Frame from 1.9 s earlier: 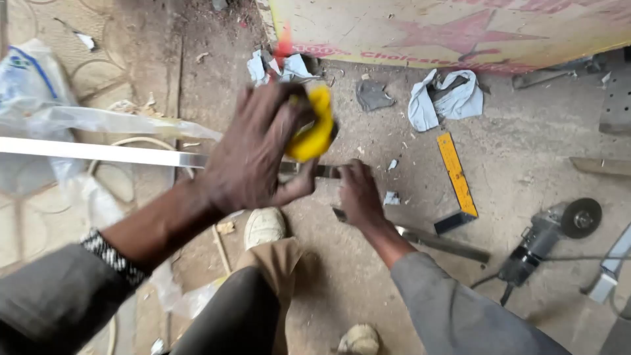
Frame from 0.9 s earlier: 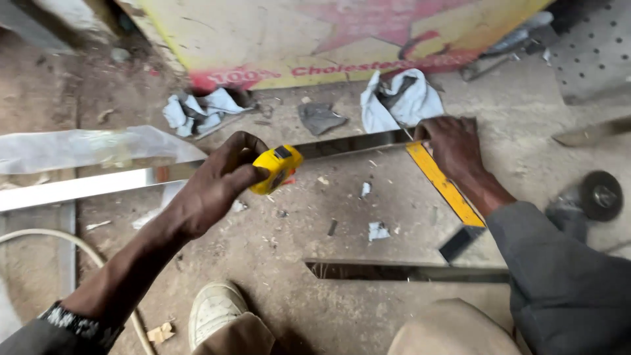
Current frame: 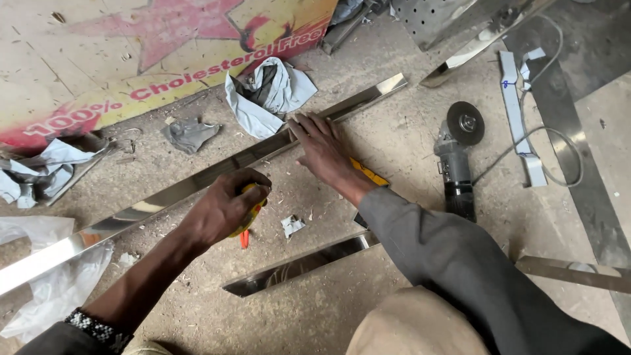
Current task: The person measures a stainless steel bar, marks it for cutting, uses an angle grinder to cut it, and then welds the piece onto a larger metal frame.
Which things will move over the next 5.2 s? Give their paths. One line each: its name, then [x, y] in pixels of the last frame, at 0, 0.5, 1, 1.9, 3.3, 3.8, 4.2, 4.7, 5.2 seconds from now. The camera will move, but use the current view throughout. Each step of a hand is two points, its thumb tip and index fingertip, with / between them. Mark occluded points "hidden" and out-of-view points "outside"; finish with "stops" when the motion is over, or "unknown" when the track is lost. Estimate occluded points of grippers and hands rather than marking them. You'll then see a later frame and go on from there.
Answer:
long stainless steel bar: [222, 171] [272, 188] [366, 152] [318, 180] [318, 180] [318, 180] [248, 214] [224, 202] [211, 223]
yellow tape measure: [248, 207] [233, 204] [296, 181] [326, 201] [249, 206] [249, 211] [184, 237] [114, 274] [108, 276]
left hand: [265, 194]/[275, 186] [251, 185]/[256, 181] [305, 137]/[290, 141] [344, 193]/[334, 203] [284, 178]/[283, 190] [280, 185]/[277, 208] [223, 209]/[208, 238] [171, 236]/[149, 259] [145, 249]/[142, 260]
right hand: [300, 162]/[290, 126] [348, 163]/[345, 149] [321, 154]/[319, 135] [388, 150]/[379, 160] [436, 108]/[442, 109] [428, 112]/[433, 117] [300, 195]/[275, 182] [311, 165]/[293, 163] [377, 143]/[356, 123]

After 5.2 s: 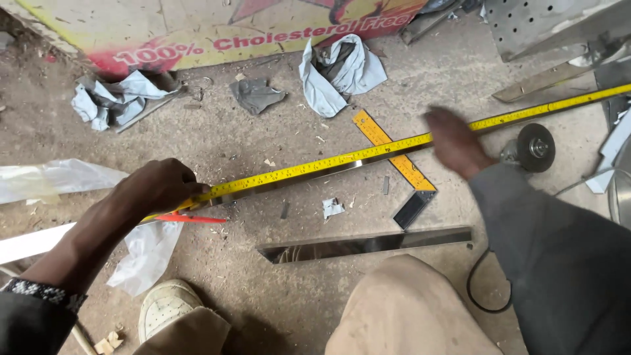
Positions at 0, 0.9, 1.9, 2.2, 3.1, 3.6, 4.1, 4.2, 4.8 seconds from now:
yellow tape measure: [166, 207] [143, 220] [115, 224] [113, 228] [102, 232] [109, 230] stops
blue and black marker: hidden hidden hidden hidden [273, 109] [290, 167] [288, 172] [288, 172] [288, 166]
blue marker cap: hidden hidden hidden outside [285, 154] stops
orange try square with black handle: [399, 160] [395, 163] [348, 187] stops
left hand: [202, 191]/[196, 201] [173, 208]/[165, 215] [165, 205]/[155, 206] [165, 205]/[153, 208] [157, 218]/[147, 221] [152, 216]/[145, 220] [153, 215]/[146, 221] [157, 216]/[147, 221] [162, 216]/[150, 222]
right hand: [441, 143]/[424, 117] [411, 190]/[418, 173] unknown

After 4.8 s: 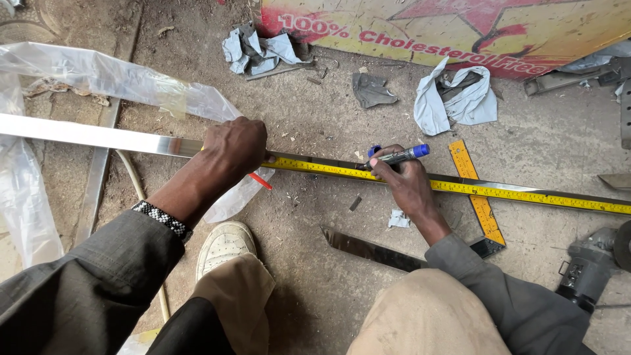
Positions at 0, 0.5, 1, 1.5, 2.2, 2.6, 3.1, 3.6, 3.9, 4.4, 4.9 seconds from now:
yellow tape measure: [227, 154] [228, 154] [228, 154] [231, 153] [322, 162] [375, 190] [281, 150] [257, 157] [197, 155] [285, 151] [290, 115]
blue and black marker: [398, 157] [397, 157] [396, 158] [419, 166] [492, 187] [630, 192] outside [484, 177] outside [418, 140] [434, 124]
left hand: [269, 158]/[257, 160] [272, 158]/[259, 158] [272, 158]/[259, 158] [270, 159]/[259, 159] [366, 168]/[349, 162] [448, 196]/[414, 192] [335, 164]/[310, 172] [310, 173]/[299, 162] [258, 166]/[253, 156] [334, 147]/[323, 90] [359, 134]/[367, 119]
right hand: [372, 163]/[372, 161] [370, 167]/[372, 163] [370, 166]/[372, 162] [400, 158]/[395, 143] [469, 168]/[467, 162] [606, 183]/[609, 188] [622, 213]/[624, 220] [481, 173]/[485, 140] outside [401, 120]/[391, 111] [420, 124]/[415, 128]

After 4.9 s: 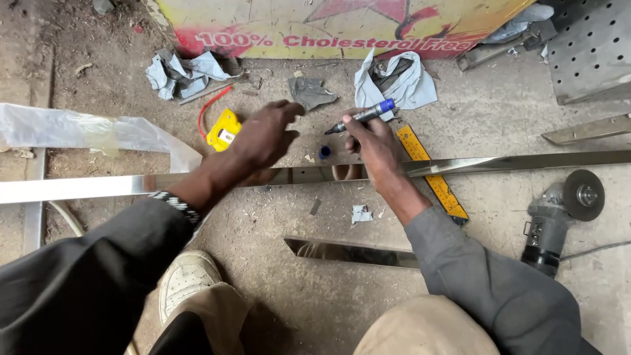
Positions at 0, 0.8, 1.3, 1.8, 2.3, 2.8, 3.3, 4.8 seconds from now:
blue and black marker: [361, 116] [361, 124] [352, 134] [322, 116] stops
blue marker cap: [323, 152] [326, 136] [310, 124] [295, 114] stops
grey angle grinder: [554, 221] [554, 221] [554, 221] [586, 219] [571, 242] [414, 155] [379, 161] [365, 137]
orange try square with black handle: [436, 181] [436, 181] [436, 181] [436, 181] [436, 181] [436, 181] [482, 224] [241, 104]
left hand: [297, 139]/[303, 122] [336, 148]/[337, 136] [348, 145]/[356, 135] [306, 143]/[303, 102] [378, 217]/[390, 225] [442, 262]/[417, 210] [394, 240]/[373, 219] [265, 153]/[249, 131]
right hand: [347, 120]/[347, 124] [361, 132]/[378, 111] [377, 136]/[372, 140] [565, 206]/[582, 208] [539, 248]/[556, 248] [479, 194]/[466, 191] [492, 256]/[528, 250] [268, 153]/[269, 117]

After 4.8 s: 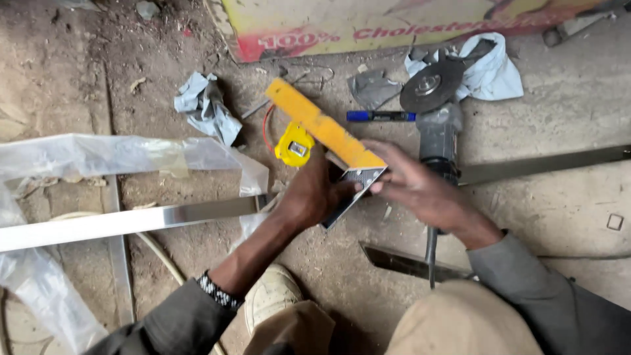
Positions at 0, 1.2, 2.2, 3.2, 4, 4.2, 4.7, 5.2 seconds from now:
grey angle grinder: [437, 133] [437, 133] [476, 151] [598, 221] [575, 230] [550, 237] [529, 240] [505, 240]
orange try square with black handle: [330, 133] [348, 155] [423, 182] [403, 175] [432, 172] stops
short mitred steel tube: [419, 266] [526, 335] outside stops
left hand: [359, 186]/[333, 156] [322, 212]/[330, 196] [463, 270]/[449, 225] [383, 251]/[411, 207] [407, 242]/[438, 210] [408, 240]/[434, 210] [412, 239]/[435, 210] [405, 238]/[433, 207]
right hand: [372, 193]/[363, 147] outside/[469, 329] [484, 170]/[493, 154] [608, 255]/[601, 226] [584, 269]/[594, 228] [560, 280]/[583, 221] [539, 276]/[548, 227] [520, 277]/[533, 221]

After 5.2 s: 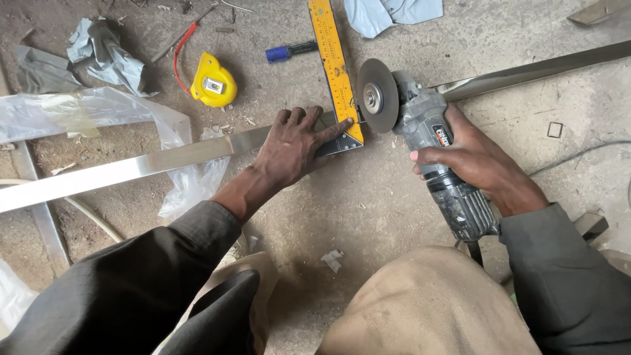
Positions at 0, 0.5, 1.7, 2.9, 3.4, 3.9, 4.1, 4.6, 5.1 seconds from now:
grey angle grinder: [432, 146] [421, 141] [427, 169] [419, 166] [418, 153] [410, 143] [411, 141] [413, 153] [414, 152]
orange try square with black handle: [337, 79] [336, 76] [333, 76] [286, 84] stops
left hand: [327, 156]/[348, 118] [327, 155]/[348, 117] [324, 154]/[347, 118] [255, 136]/[279, 112] [259, 153]/[281, 115] [258, 152]/[282, 114] [257, 150]/[282, 115] stops
right hand: [414, 152]/[434, 103] [398, 145]/[410, 117] [397, 192]/[434, 137] [396, 175]/[420, 117] [386, 161]/[419, 110] [368, 156]/[408, 119] [375, 150]/[409, 114] [379, 168]/[412, 113] [377, 165]/[416, 119]

